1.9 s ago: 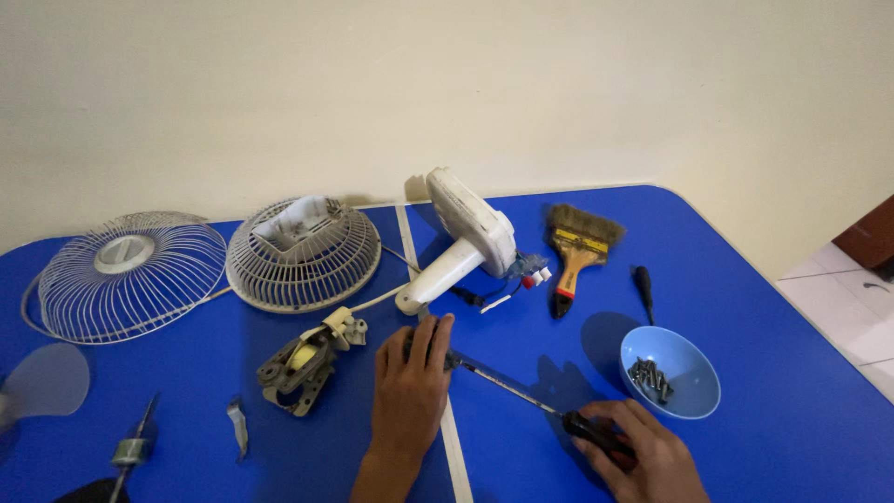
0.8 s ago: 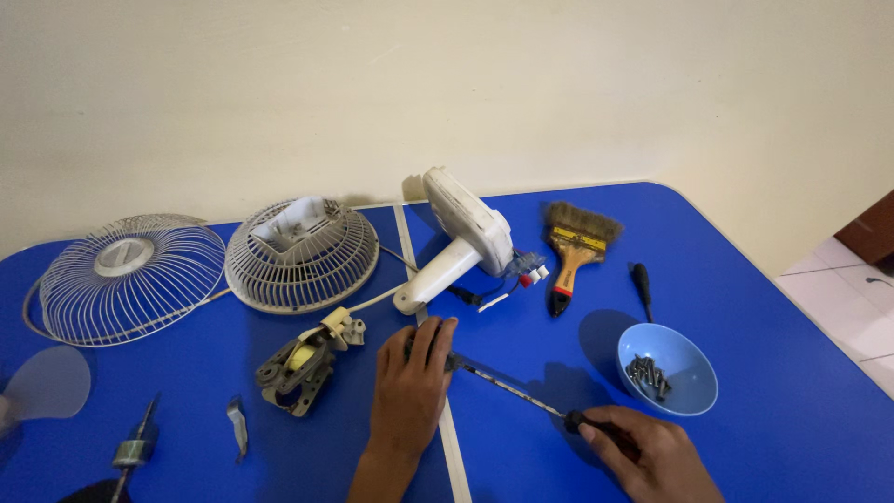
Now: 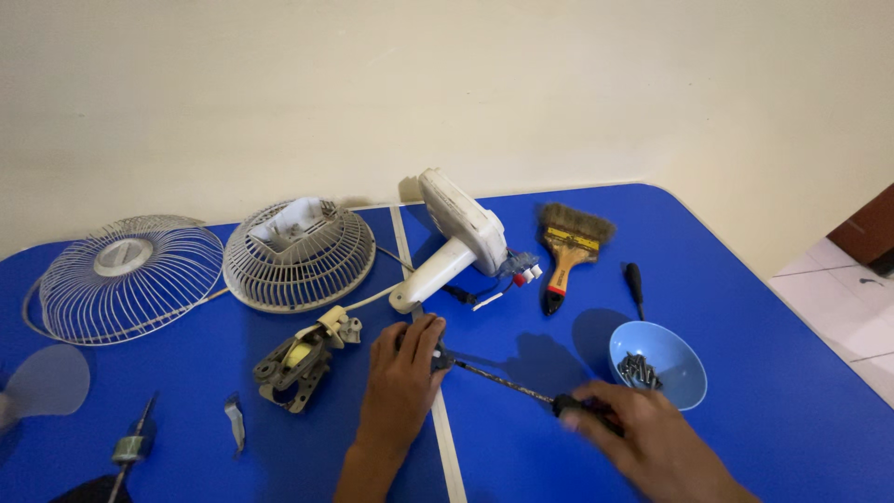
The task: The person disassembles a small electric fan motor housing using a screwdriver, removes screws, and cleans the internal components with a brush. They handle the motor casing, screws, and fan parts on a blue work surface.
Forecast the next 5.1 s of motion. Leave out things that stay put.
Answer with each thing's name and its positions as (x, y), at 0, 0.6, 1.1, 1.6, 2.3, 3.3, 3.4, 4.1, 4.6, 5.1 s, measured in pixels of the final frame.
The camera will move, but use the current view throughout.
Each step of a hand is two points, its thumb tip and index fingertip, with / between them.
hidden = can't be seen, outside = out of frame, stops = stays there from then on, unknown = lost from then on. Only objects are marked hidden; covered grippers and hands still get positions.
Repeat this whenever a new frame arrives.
right hand: (569, 421)/(580, 399) (567, 411)/(577, 391) (567, 404)/(576, 405) (563, 418)/(575, 405) (566, 427)/(575, 401) (558, 424)/(572, 405) (556, 417)/(563, 399) (562, 428)/(570, 395) (558, 426)/(567, 393) (551, 432)/(565, 400)

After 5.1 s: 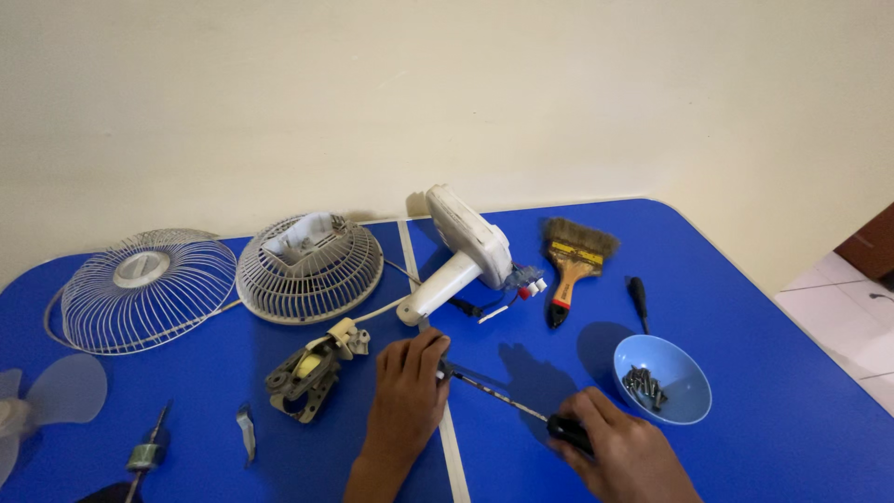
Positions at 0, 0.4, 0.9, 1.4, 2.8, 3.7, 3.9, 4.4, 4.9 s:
long screwdriver with black and red handle: (550, 422) (551, 421) (549, 423) (575, 418) stops
small dark grey motor gearbox housing: (436, 367) (437, 367) (438, 369) (445, 373) (445, 384) (444, 384) (443, 384) (445, 386) (452, 387)
small metal screw: hidden hidden hidden hidden hidden hidden hidden (632, 341) (481, 376)
left hand: (450, 382)/(445, 338) (448, 380)/(447, 340) (449, 381)/(445, 339) (457, 388)/(444, 337) (472, 400)/(441, 345) (472, 402)/(441, 347) (471, 401)/(439, 346) (471, 409)/(448, 342) (475, 411)/(449, 345)
right hand: (556, 447)/(569, 414) (551, 443)/(562, 423) (554, 440)/(566, 426) (576, 433)/(586, 412) (628, 381)/(633, 375) (629, 385)/(633, 381) (636, 375)/(640, 370) (634, 343)/(628, 345) (489, 381)/(482, 374)

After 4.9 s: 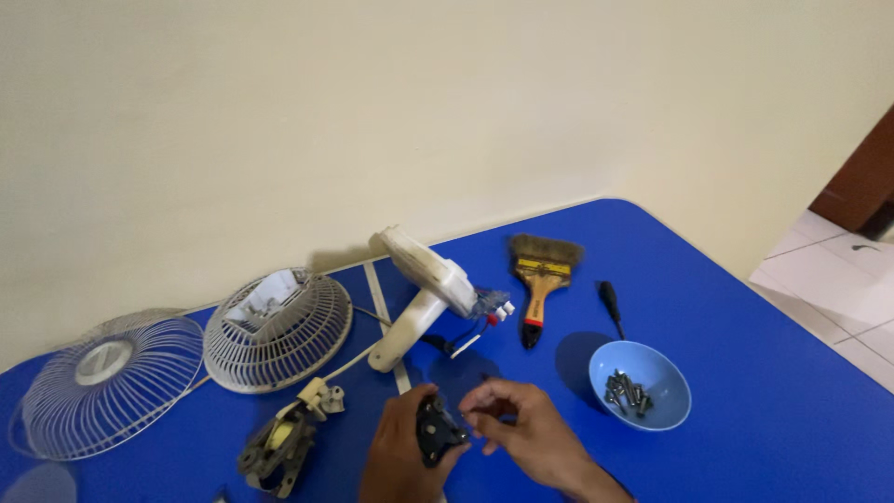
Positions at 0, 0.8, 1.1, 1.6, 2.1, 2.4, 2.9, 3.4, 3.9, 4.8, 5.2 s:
long screwdriver with black and red handle: (554, 443) (554, 443) (554, 443) (554, 443) (554, 443) (554, 443) (545, 433) (539, 466) (532, 451) (536, 451) (548, 447)
small metal screw: (462, 416) (452, 408) (451, 410) (450, 407) (446, 403) (444, 401) (441, 397) (423, 397) (431, 393) (438, 404) (438, 407)
right hand: (471, 420)/(464, 414) (456, 419)/(458, 402) (457, 420)/(456, 398) (457, 414)/(457, 403) (452, 409)/(464, 406) (454, 404)/(465, 404) (532, 467)/(537, 415) (548, 447)/(530, 434) (543, 477)/(530, 444) (536, 480)/(521, 445) (553, 454)/(549, 447)

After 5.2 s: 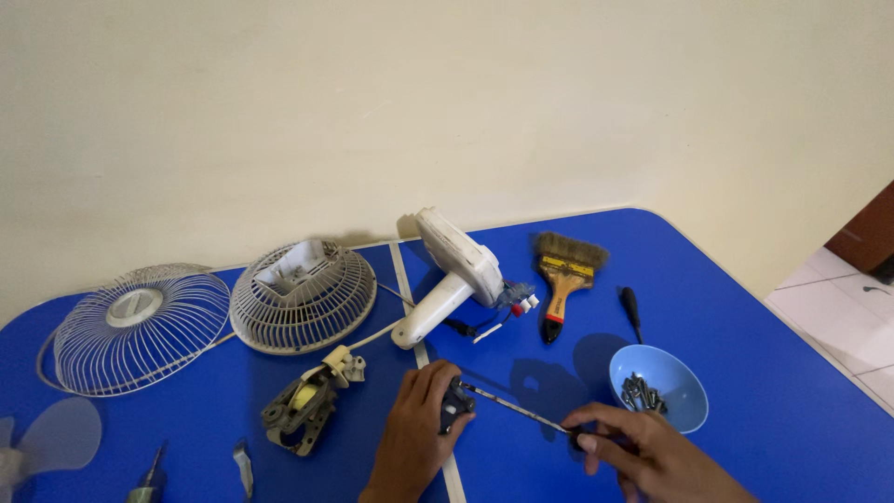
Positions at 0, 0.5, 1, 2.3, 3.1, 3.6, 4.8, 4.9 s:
long screwdriver with black and red handle: (574, 435) (576, 423) (579, 424) (568, 414) stops
right hand: (577, 443)/(570, 437) (585, 445)/(575, 428) (592, 432)/(592, 430) (594, 442)/(579, 415) (579, 433)/(596, 413) (581, 435)/(598, 416) (566, 434)/(588, 404) (577, 437)/(592, 405)

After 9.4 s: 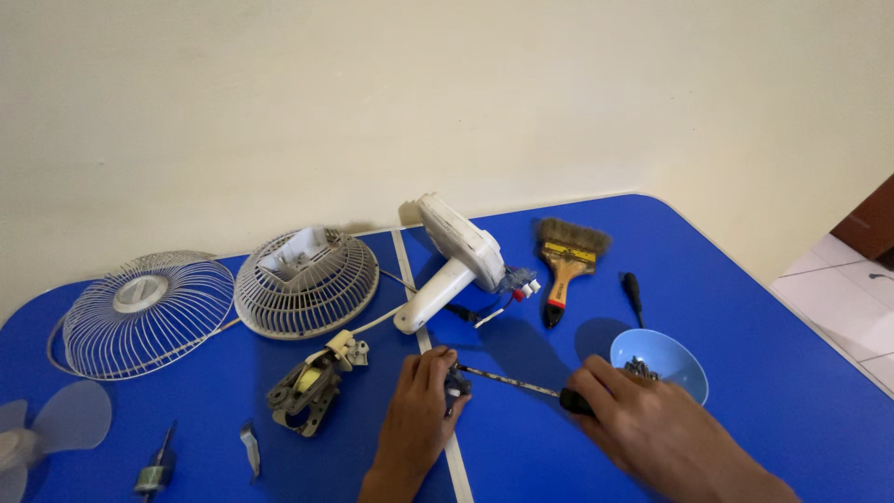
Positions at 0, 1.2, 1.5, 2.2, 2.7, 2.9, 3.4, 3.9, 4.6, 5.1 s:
long screwdriver with black and red handle: (563, 397) (563, 396) (578, 420) (569, 415) (564, 421) (564, 416) (557, 414) (562, 416) (564, 414) (560, 408)
small dark grey motor gearbox housing: (455, 384) (451, 384) (450, 386) (450, 386) (449, 387) (447, 386) (448, 386) (439, 385) (439, 384) (433, 379)
left hand: (470, 400)/(452, 353) (466, 401)/(452, 352) (466, 403)/(449, 353) (467, 403)/(451, 355) (471, 400)/(447, 352) (469, 400)/(449, 354) (457, 394)/(450, 355) (449, 393)/(440, 359) (447, 391)/(441, 357) (445, 380)/(434, 349)
right hand: (569, 421)/(577, 392) (563, 422)/(562, 391) (575, 442)/(579, 411) (579, 437)/(573, 405) (599, 446)/(569, 413) (586, 441)/(564, 408) (580, 438)/(571, 417) (576, 441)/(574, 416) (566, 439)/(569, 411) (567, 430)/(570, 394)

